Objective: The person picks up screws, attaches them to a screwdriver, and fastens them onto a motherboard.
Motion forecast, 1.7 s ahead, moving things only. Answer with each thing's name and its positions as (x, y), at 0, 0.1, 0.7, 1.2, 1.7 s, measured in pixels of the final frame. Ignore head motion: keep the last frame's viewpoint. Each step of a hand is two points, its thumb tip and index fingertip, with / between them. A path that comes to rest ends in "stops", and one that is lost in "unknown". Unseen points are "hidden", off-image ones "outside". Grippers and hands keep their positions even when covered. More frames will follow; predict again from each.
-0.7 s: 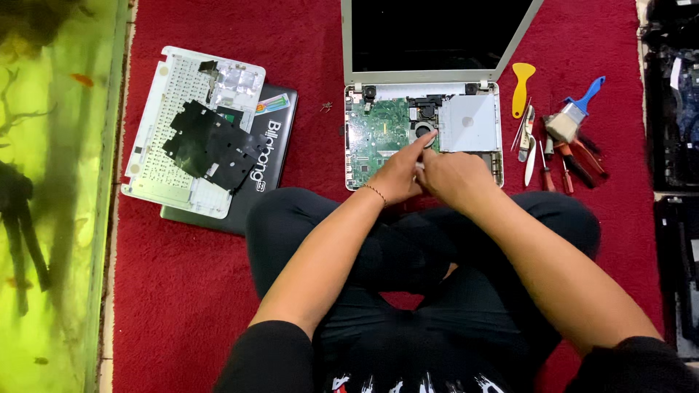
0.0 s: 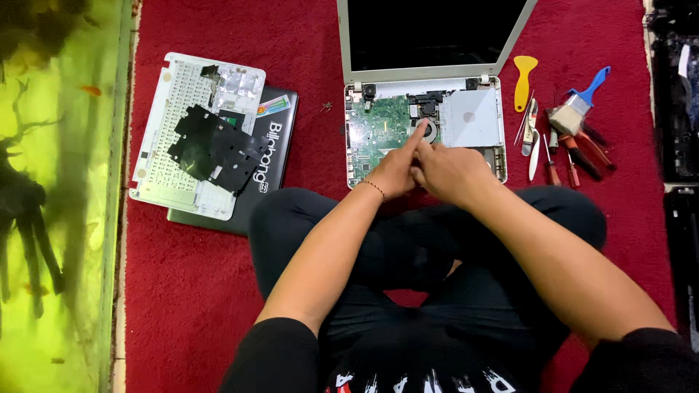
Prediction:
small screwdriver: (416, 163) (413, 171) (431, 173) (446, 175) (378, 148)
left hand: (424, 179)/(426, 121) (422, 181)/(428, 124) (394, 195)/(403, 171) (394, 187)/(404, 166) (368, 119)/(365, 122)
right hand: (420, 167)/(433, 165) (416, 170)/(428, 160) (420, 177)/(423, 168) (442, 184)/(447, 179) (388, 171)/(387, 142)

